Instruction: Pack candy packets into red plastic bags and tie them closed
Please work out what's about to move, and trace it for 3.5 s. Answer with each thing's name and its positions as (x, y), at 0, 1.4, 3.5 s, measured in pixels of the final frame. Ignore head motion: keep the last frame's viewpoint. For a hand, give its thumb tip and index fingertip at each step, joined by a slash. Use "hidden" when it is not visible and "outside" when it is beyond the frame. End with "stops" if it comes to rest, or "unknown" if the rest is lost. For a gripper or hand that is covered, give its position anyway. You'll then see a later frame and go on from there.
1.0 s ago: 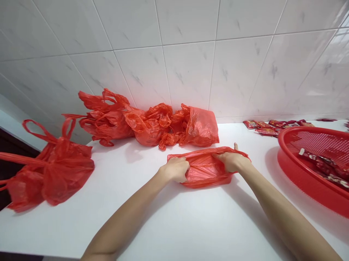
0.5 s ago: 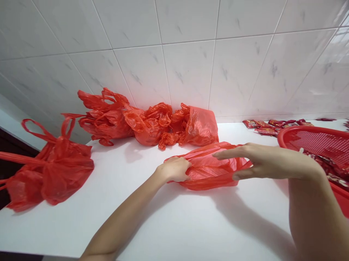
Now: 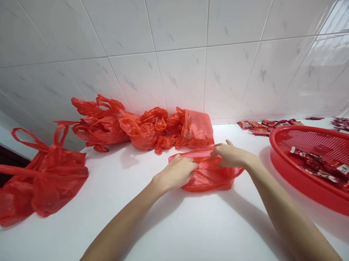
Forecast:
red plastic bag: (208, 173) (197, 169) (194, 171)
right hand: (224, 163)/(212, 163) (220, 167)/(212, 165) (198, 154)/(192, 151)

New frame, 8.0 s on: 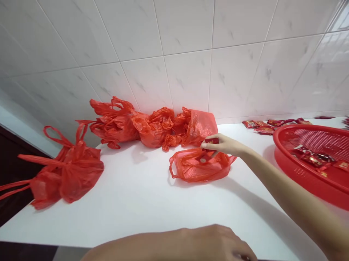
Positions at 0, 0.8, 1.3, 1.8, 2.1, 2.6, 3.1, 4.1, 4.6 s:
dark red candy packet with white label: (212, 141) (205, 158) (206, 163) (202, 169) (204, 169) (203, 165) (199, 173) (200, 166) (200, 167)
red and gold candy packet: (245, 257) (197, 173) (198, 174) hidden hidden hidden hidden hidden hidden
left hand: outside (189, 172)/(194, 169) (200, 178)/(196, 163) (196, 171)/(199, 168) (196, 170)/(195, 176) (200, 175)/(197, 183) (194, 167)/(194, 177) (195, 169)/(195, 179) (196, 172)/(196, 180)
right hand: (200, 147)/(204, 151) (207, 157)/(200, 151) (207, 163)/(205, 158) (204, 169)/(201, 165) (205, 170)/(203, 163) (206, 164)/(205, 166) (198, 179)/(200, 179) (204, 166)/(206, 175) (205, 165)/(208, 175)

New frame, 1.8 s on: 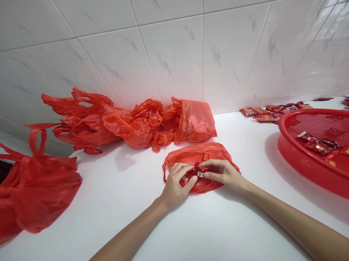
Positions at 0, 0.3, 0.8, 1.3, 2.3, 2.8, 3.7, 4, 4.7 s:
left hand: (193, 175)/(196, 171) (192, 175)/(192, 181) (197, 180)/(195, 189) (191, 173)/(191, 183) (192, 176)/(192, 187) (193, 181)/(194, 189) (193, 178)/(196, 179) (191, 180)/(196, 176) (192, 186)/(198, 177)
right hand: (202, 174)/(199, 168) (204, 176)/(201, 166) (204, 169)/(203, 170) (196, 188)/(198, 186) (203, 172)/(205, 181) (204, 174)/(208, 183) (205, 174)/(212, 185) (206, 176)/(202, 167) (207, 170)/(205, 160)

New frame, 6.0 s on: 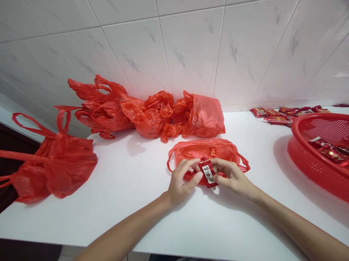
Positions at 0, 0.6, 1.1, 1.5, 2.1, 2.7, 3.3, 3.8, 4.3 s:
dark red candy packet with white label: (208, 173) (203, 168) (202, 173) (203, 173) (208, 169) (203, 166) (205, 167) (204, 165) (208, 157)
left hand: (201, 172)/(202, 162) (198, 164)/(197, 167) (201, 167)/(204, 169) (200, 165)/(205, 170) (204, 170)/(205, 166) (207, 176)/(206, 170) (201, 166)/(200, 168) (201, 166)/(200, 167) (195, 163)/(195, 160)
right hand: (212, 177)/(206, 169) (209, 170)/(205, 171) (208, 173)/(207, 179) (209, 172)/(208, 178) (214, 163)/(213, 169) (211, 165)/(212, 172) (211, 165)/(213, 172) (211, 164)/(218, 174) (216, 158)/(218, 167)

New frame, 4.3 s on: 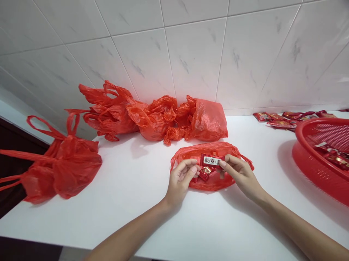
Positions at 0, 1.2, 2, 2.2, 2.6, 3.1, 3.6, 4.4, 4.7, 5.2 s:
red plastic bag: (209, 165) (204, 151) (205, 146) (209, 152) (211, 155) (205, 162) (206, 161) (215, 155) (224, 152) (223, 152)
dark red candy packet with white label: (211, 161) (201, 149) hidden hidden hidden hidden hidden hidden hidden hidden
left hand: (198, 167)/(198, 164) (181, 159)/(180, 142) (166, 129)/(165, 132) (157, 126)/(154, 131) (150, 112)/(140, 115) (140, 101)/(142, 103) (202, 99)/(221, 72) (201, 79)/(209, 62) (214, 90)/(226, 79) (208, 121)/(206, 124)
right hand: (219, 162)/(221, 171) (233, 149)/(233, 135) (268, 102)/(261, 97) (266, 94)/(267, 98) (263, 86)/(267, 84) (266, 77)/(273, 62) (220, 87)/(217, 68) (230, 113)/(217, 120) (223, 113)/(221, 124) (216, 112)/(228, 131)

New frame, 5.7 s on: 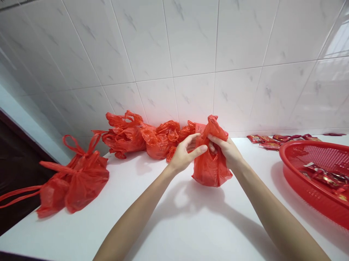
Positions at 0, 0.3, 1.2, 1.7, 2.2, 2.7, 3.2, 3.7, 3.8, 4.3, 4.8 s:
red plastic bag: (212, 161) (209, 164) (204, 168) (202, 168) (198, 170) (199, 169) (200, 170) (199, 170) (199, 170) (191, 165) (195, 168)
left hand: (207, 146)/(204, 137) (202, 140)/(203, 146) (197, 152)/(203, 149) (193, 148)/(196, 145) (191, 154)/(183, 158) (197, 151)/(192, 158) (195, 149)/(193, 155) (189, 153)/(191, 150) (188, 154)/(190, 151) (188, 142)/(192, 143) (192, 137)/(196, 143)
right hand: (207, 134)/(216, 147) (207, 132)/(208, 141) (202, 158)/(206, 158) (201, 162)/(209, 160) (202, 158)/(202, 158) (200, 158)/(198, 151) (196, 156)/(193, 158) (200, 158)/(203, 162) (201, 161)/(205, 166) (199, 149)/(203, 152) (192, 160)/(193, 147)

